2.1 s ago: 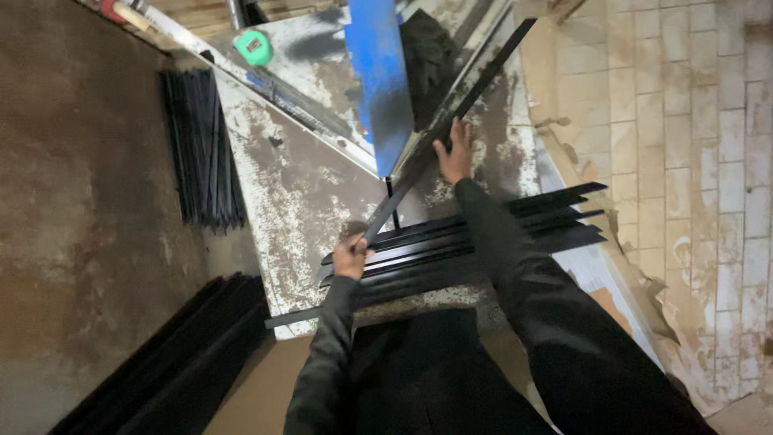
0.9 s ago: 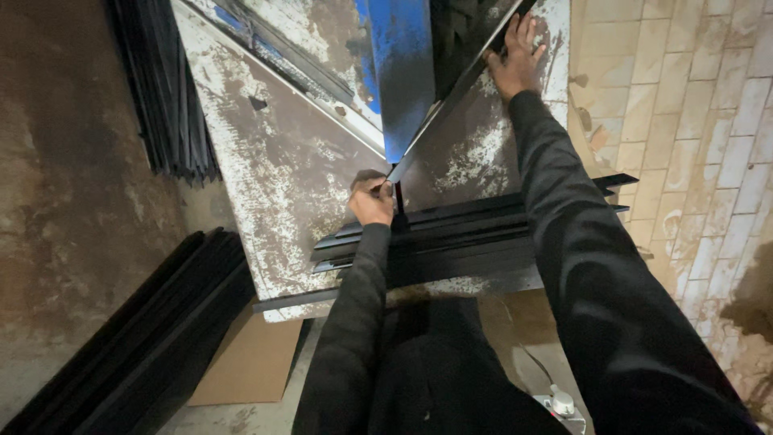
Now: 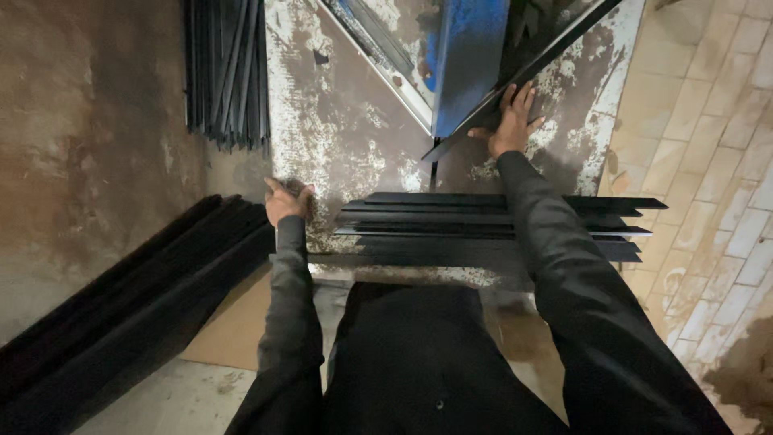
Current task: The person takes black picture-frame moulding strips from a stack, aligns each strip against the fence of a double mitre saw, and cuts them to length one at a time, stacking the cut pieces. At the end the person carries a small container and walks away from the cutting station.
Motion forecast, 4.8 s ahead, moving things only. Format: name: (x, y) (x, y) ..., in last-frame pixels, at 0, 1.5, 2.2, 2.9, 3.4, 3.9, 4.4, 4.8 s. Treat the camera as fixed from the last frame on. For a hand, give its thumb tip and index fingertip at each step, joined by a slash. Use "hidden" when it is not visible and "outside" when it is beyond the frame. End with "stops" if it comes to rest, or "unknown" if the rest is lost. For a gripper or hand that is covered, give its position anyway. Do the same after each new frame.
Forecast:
black moulding strip: (527, 75) (568, 94) (510, 220) hidden hidden hidden hidden hidden
black moulding strip: (449, 259) (449, 259) (449, 259) (437, 292) (482, 229) (538, 79) (529, 69) (529, 61)
left hand: (317, 182)/(258, 168) (440, 182)/(438, 180) (381, 228)/(387, 207) (297, 267)/(299, 251) (321, 252)/(318, 243) (401, 174)/(395, 171) (408, 168)/(402, 166) (428, 153)/(424, 153)
right hand: (458, 133)/(516, 67) (521, 130)/(512, 115) (496, 230)/(485, 213) (470, 273)/(469, 262) (550, 199)/(559, 190) (524, 49)/(580, 18) (545, 31)/outside unknown

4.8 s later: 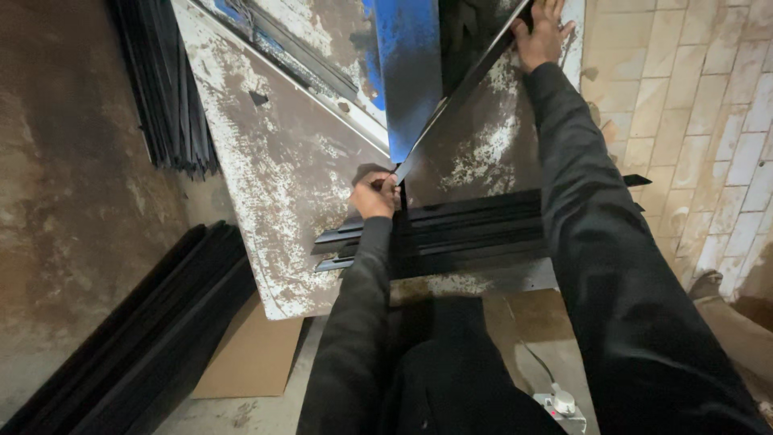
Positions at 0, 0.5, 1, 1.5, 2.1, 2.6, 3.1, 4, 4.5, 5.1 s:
black moulding strip: (473, 71) (469, 76) (481, 76) (483, 71) (507, 44) (531, 23) (531, 53) (497, 216) hidden hidden
left hand: (396, 170)/(392, 171) (398, 169)/(396, 170) (359, 178)/(352, 178) (287, 229)/(255, 238) (285, 226)/(245, 222) (328, 191)/(325, 186) (323, 186)/(300, 158) (400, 249)/(408, 230) (424, 281)/(417, 260) (452, 237)/(449, 236)

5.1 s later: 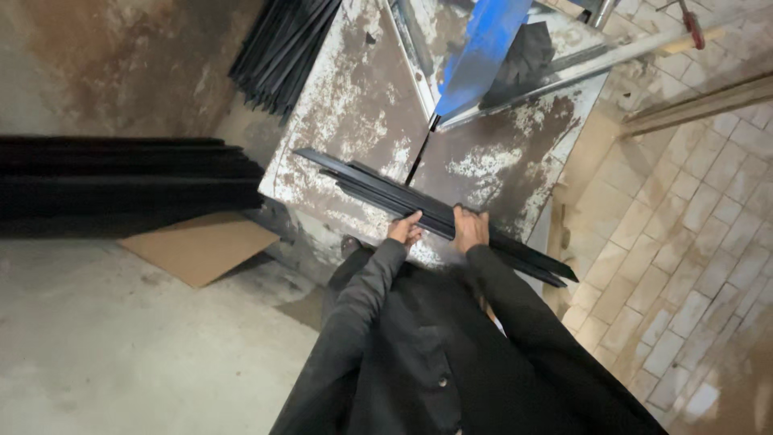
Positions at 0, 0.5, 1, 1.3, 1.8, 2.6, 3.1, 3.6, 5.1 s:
bundle of mitred black moulding strips: (435, 216) (420, 189) (422, 77) (463, 110) (485, 161) (516, 203) (513, 91) (346, 79) (294, 41)
left hand: (423, 211)/(420, 214) (432, 183)/(410, 172) (481, 158)/(439, 108) (502, 192)/(474, 134) (514, 217)/(492, 157) (517, 237)/(516, 193) (427, 234)/(389, 156) (297, 218)/(278, 179) (266, 115)/(255, 106)
right hand: (450, 235)/(454, 204) (445, 231)/(455, 197) (439, 171)/(471, 154) (438, 186)/(459, 167) (442, 200)/(460, 178) (461, 206)/(489, 184) (444, 156)/(458, 117) (312, 129)/(307, 121) (307, 126)/(318, 113)

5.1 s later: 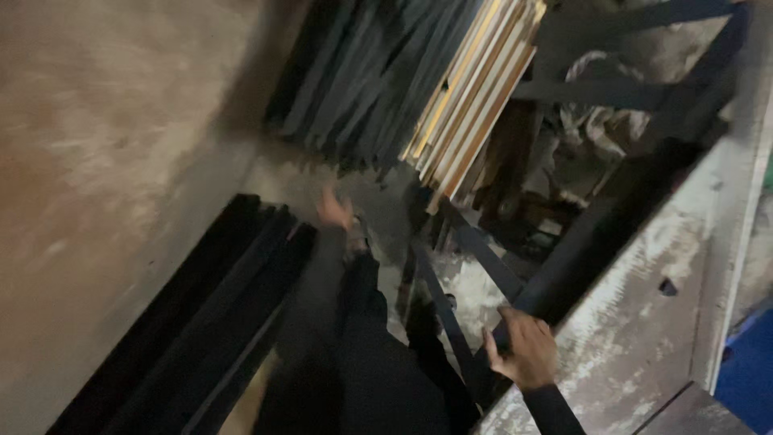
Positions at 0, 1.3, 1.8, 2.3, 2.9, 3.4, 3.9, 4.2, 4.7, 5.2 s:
long white wrapping sheet: outside outside outside outside (596, 340) outside outside outside outside outside
left hand: (344, 196)/(324, 180) outside outside outside/(610, 421) outside outside outside outside outside outside
right hand: (488, 329)/(504, 310) outside outside (623, 323)/(648, 327) (603, 335)/(605, 331) outside outside outside outside outside

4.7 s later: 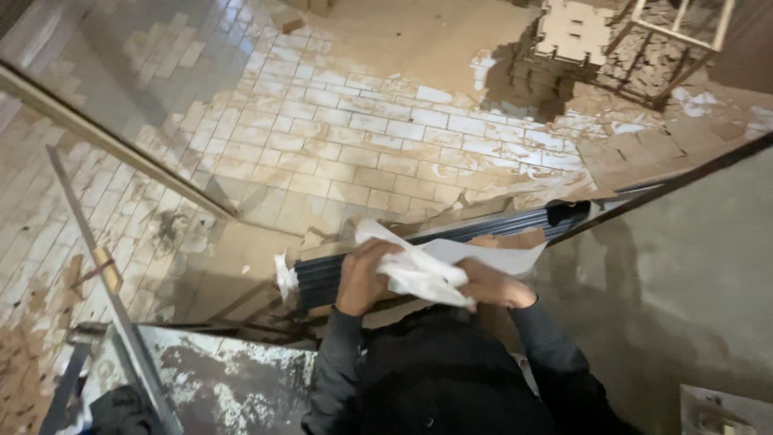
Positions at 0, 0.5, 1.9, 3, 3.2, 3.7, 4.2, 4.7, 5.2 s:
long white wrapping sheet: (432, 268) (466, 243) (492, 194) (472, 171) (459, 199) (450, 222) (485, 207) (456, 249) (439, 252)
left hand: (395, 270)/(401, 249) (419, 273)/(426, 254) (404, 242)/(409, 238) (415, 216)/(423, 199) (433, 220)/(437, 192) (416, 250)/(437, 238) (457, 261)/(458, 232) (447, 242)/(453, 220) (415, 228)/(424, 212)
right hand: (451, 293)/(440, 282) (478, 227)/(476, 218) (449, 247)/(452, 246) (431, 243)/(426, 235) (457, 232)/(435, 212) (452, 238)/(455, 220) (499, 218)/(484, 195) (475, 254)/(463, 235) (462, 252)/(449, 225)

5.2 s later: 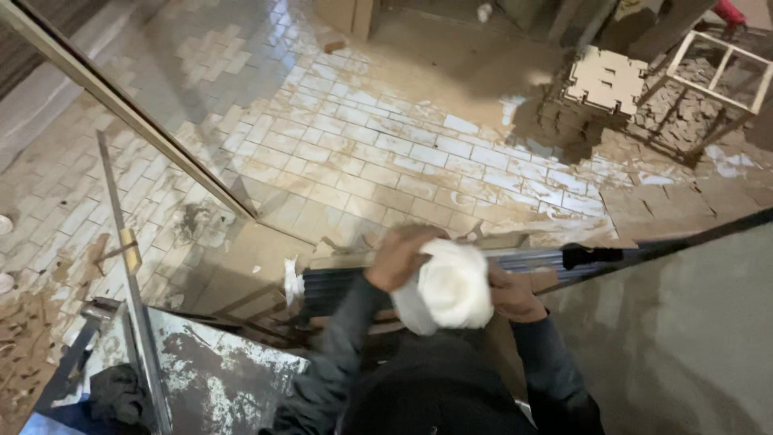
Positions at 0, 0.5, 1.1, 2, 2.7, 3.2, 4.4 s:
long white wrapping sheet: (449, 285) (437, 292) (437, 282) (442, 251) (436, 249) (424, 249) hidden
left hand: (428, 258)/(439, 243) (406, 246)/(421, 236) (418, 251)/(432, 230) (422, 241)/(406, 234) (443, 267)/(428, 252) (412, 262)/(404, 238) (238, 426)/(191, 417)
right hand: (473, 288)/(463, 259) (463, 287)/(449, 268) (470, 289)/(444, 256) (472, 226)/(436, 220) (478, 228)/(434, 222) (457, 226)/(421, 224) (241, 343)/(205, 410)

